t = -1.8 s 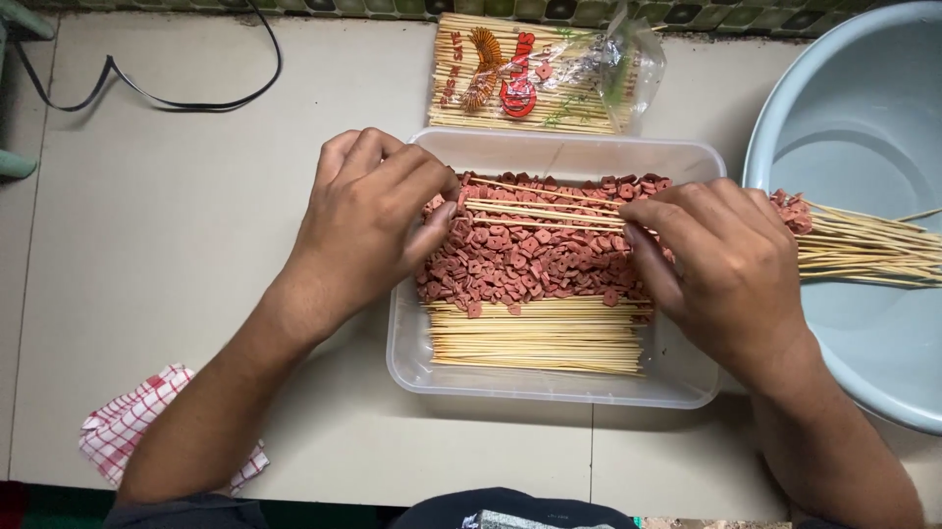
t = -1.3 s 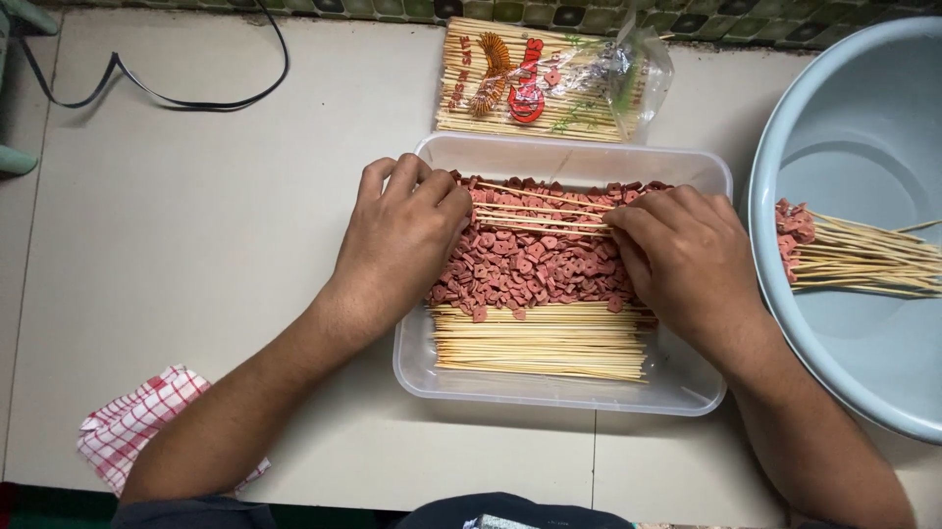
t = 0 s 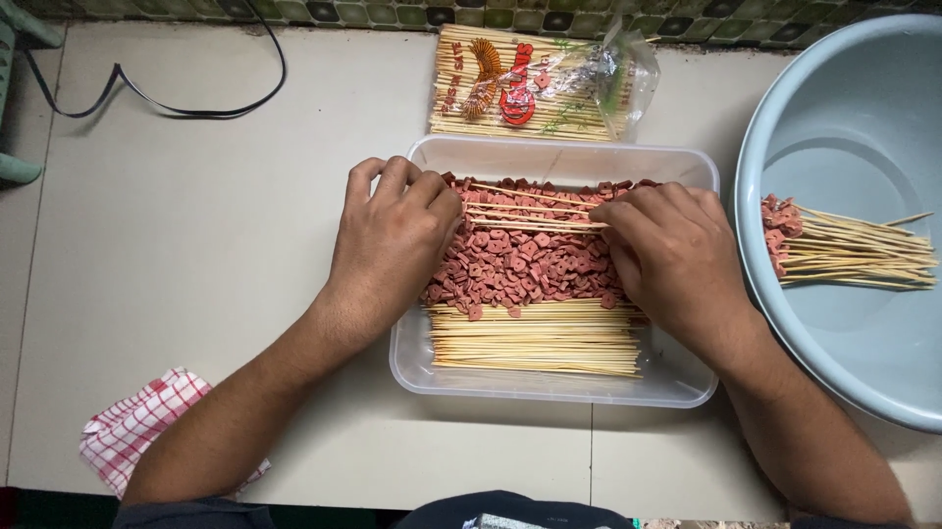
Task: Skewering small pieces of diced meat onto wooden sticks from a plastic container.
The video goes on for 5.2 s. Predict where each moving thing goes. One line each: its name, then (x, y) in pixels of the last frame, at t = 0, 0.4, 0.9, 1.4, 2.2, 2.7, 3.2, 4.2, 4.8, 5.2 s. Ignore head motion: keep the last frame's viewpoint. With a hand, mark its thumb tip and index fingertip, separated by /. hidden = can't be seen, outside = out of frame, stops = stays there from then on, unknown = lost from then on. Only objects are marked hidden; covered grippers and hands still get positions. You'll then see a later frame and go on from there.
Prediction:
left hand: (447, 212)/(445, 211) (507, 268)/(503, 261) (513, 318)/(510, 307) (505, 319)/(509, 310) (505, 319)/(506, 315) (503, 340)/(503, 315) (500, 348)/(504, 316) (503, 353)/(498, 320) (493, 323)/(496, 317) (527, 317)/(517, 296)
right hand: (612, 232)/(598, 215) (588, 290)/(580, 272) (565, 325)/(559, 323) (561, 332)/(561, 332) (559, 342)/(559, 338) (560, 341)/(562, 334) (560, 346)/(556, 331) (560, 341)/(557, 332) (566, 338)/(566, 332) (561, 327)/(563, 316)

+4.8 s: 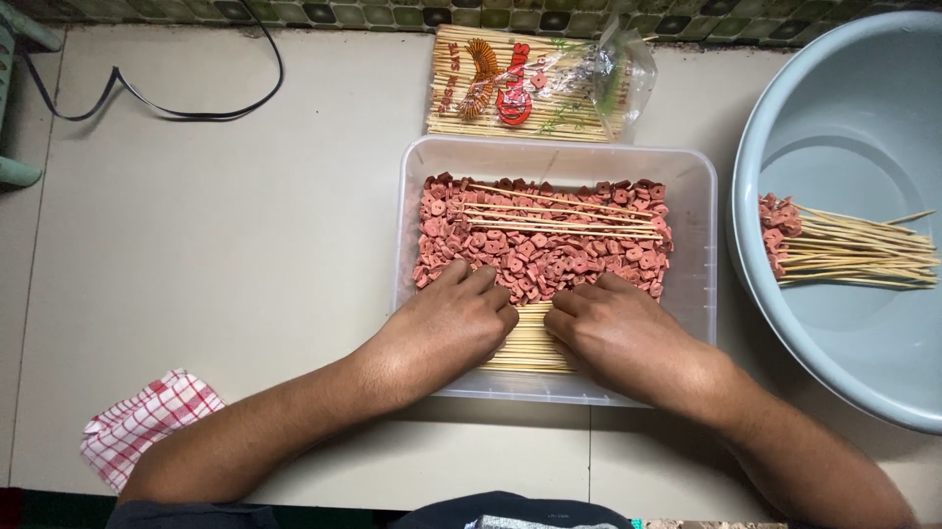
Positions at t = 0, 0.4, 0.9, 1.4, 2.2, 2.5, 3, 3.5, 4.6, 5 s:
wooden skewer: hidden hidden (570, 276) (576, 273) (657, 296) stops
left hand: (491, 323)/(494, 317) (523, 317)/(514, 296) (476, 269)/(475, 255) (475, 269)/(472, 251) (459, 280)/(467, 260) (457, 281)/(465, 260) (460, 284)/(464, 271) (498, 278)/(504, 261) (508, 289)/(532, 254) (515, 290)/(530, 261)
right hand: (565, 337)/(565, 331) (558, 327)/(560, 316) (610, 278)/(611, 269) (617, 275)/(615, 262) (592, 299)/(580, 278) (590, 301)/(581, 279) (593, 300)/(581, 278) (598, 294)/(585, 275) (604, 285)/(590, 269) (604, 287)/(593, 268)

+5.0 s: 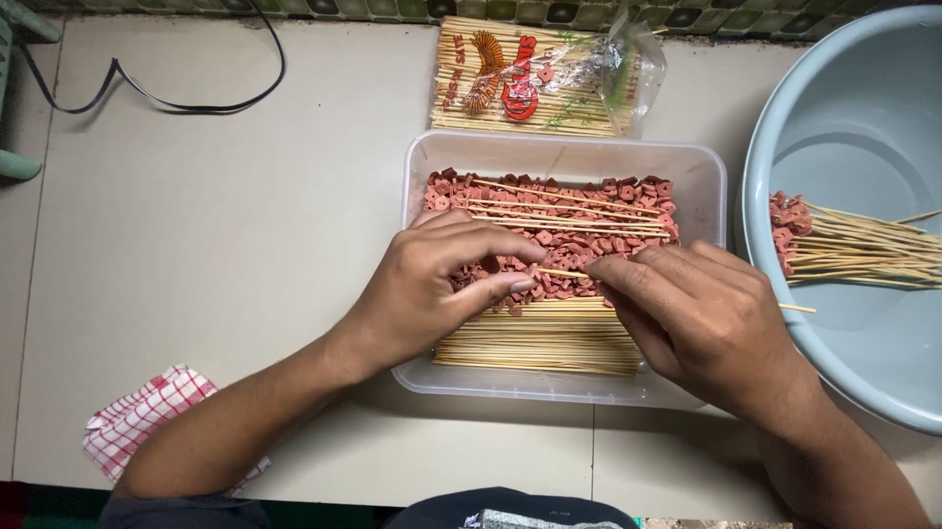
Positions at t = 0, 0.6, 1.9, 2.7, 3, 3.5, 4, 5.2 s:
wooden skewer: (670, 289) (670, 294) (563, 232) (560, 230) (562, 229) (563, 229) stops
left hand: (521, 286)/(538, 258) (531, 299)/(550, 257) (470, 216)/(460, 201) (454, 209)/(443, 199) (452, 216)/(443, 199) (453, 210)/(441, 196) (502, 267)/(495, 241) (494, 325)/(497, 308)
right hand: (611, 285)/(600, 266) (608, 290)/(597, 269) (622, 238)/(609, 215) (616, 226)/(614, 209) (619, 227)/(615, 210) (617, 227)/(615, 208) (604, 255)/(601, 244) (565, 326)/(571, 325)

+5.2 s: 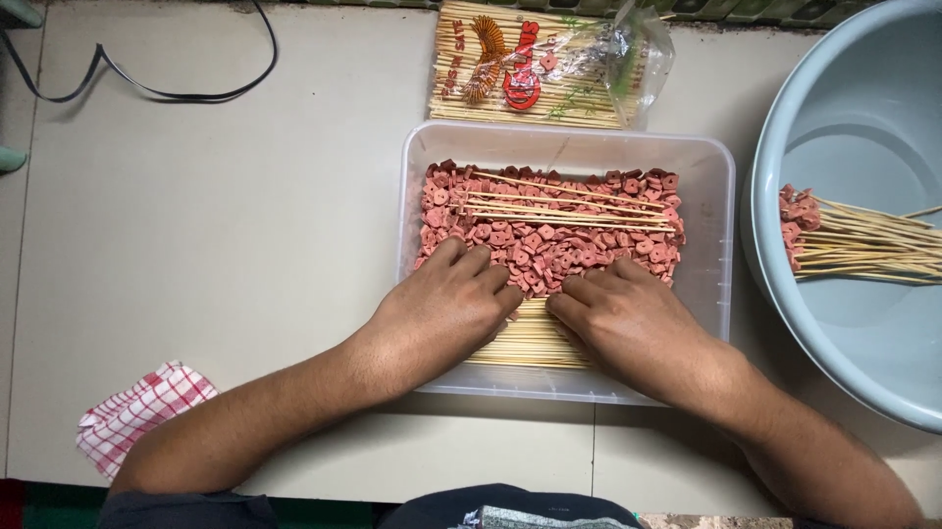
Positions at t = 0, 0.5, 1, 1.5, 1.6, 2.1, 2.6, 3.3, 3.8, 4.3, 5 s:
wooden skewer: hidden hidden hidden (596, 271) (597, 272) (597, 272) (630, 286) (675, 300) (679, 298) (690, 290) (706, 294)
left hand: (493, 316)/(497, 299) (489, 316)/(495, 298) (507, 294)/(501, 287) (481, 257)/(473, 248) (486, 264)/(477, 249) (487, 254)/(474, 244) (504, 274)/(496, 260) (469, 273)/(473, 254) (494, 298)/(522, 241) (512, 306)/(550, 251) (477, 303)/(510, 264)
right hand: (566, 316)/(572, 316) (569, 315)/(573, 314) (595, 298)/(599, 297) (642, 276)/(654, 270) (639, 278)/(656, 271) (641, 286)/(654, 272) (621, 288)/(613, 270) (603, 299)/(596, 278) (604, 297)/(598, 276) (608, 291)/(603, 273) (616, 300)/(615, 281)

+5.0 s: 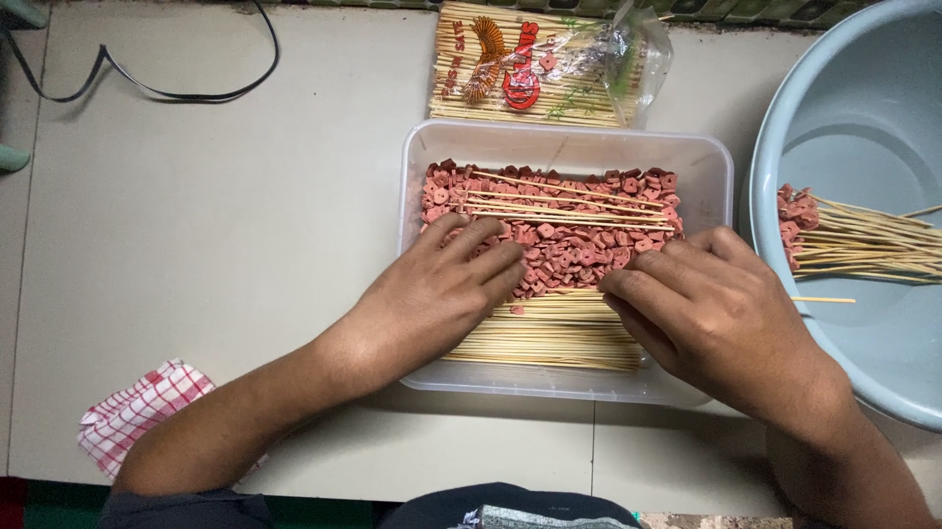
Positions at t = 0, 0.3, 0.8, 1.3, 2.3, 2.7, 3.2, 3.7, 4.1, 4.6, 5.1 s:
wooden skewer: (708, 294) (712, 294) (711, 295) (713, 293) (713, 291) (712, 291) (699, 294) (695, 295) (688, 297) (684, 293) (678, 295)
small pink meat piece: hidden hidden hidden hidden hidden hidden hidden hidden (529, 268) (538, 276) (541, 282)
left hand: (478, 302)/(511, 263) (499, 312)/(550, 263) (485, 296)/(504, 267) (509, 313)/(508, 276) (485, 293)/(493, 269) (473, 290)/(477, 260) (463, 286)/(473, 260) (459, 281)/(470, 260) (517, 276)/(526, 248) (528, 293)/(539, 266) (529, 299)/(539, 267)
right hand: (617, 299)/(617, 280) (619, 296)/(616, 277) (620, 295)/(618, 277) (622, 294)/(619, 275) (621, 293)/(619, 272) (622, 291)/(623, 280) (615, 297)/(612, 279) (612, 297)/(608, 280) (617, 294)/(614, 277) (610, 285)/(613, 273) (607, 288)/(598, 273)

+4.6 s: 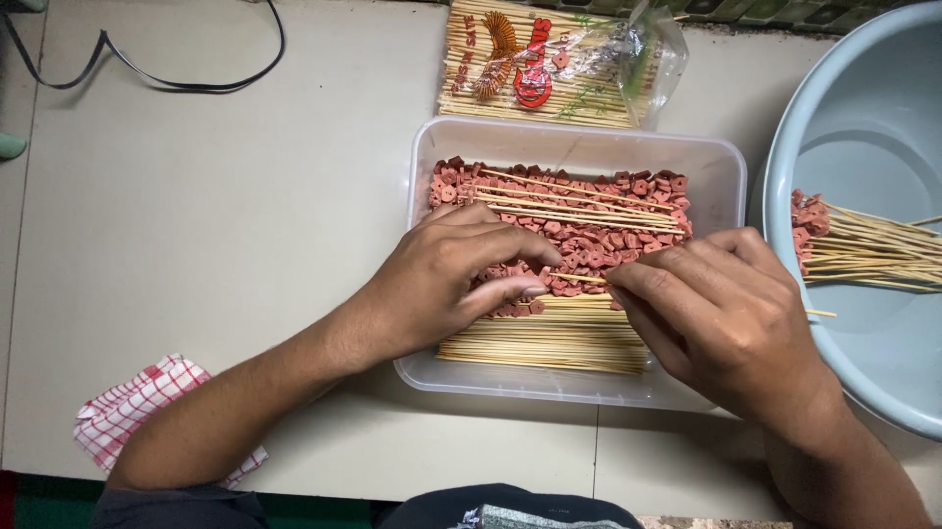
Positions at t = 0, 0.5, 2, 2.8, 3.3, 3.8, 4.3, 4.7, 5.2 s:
wooden skewer: (693, 294) (687, 296) (572, 219) (573, 224) (572, 228) stops
left hand: (536, 291)/(548, 264) (536, 297)/(548, 265) (461, 202)/(454, 188) (459, 219)/(455, 212) (458, 218)/(454, 211) (457, 218)/(454, 208) (504, 253)/(493, 236) (523, 324)/(516, 305) (506, 327)/(510, 311)
right hand: (619, 285)/(622, 273) (616, 288)/(607, 272) (649, 222)/(633, 214) (631, 241)/(623, 231) (631, 247)/(623, 234) (636, 238)/(627, 227) (613, 252)/(610, 246) (586, 296)/(579, 296) (583, 318)/(578, 319)

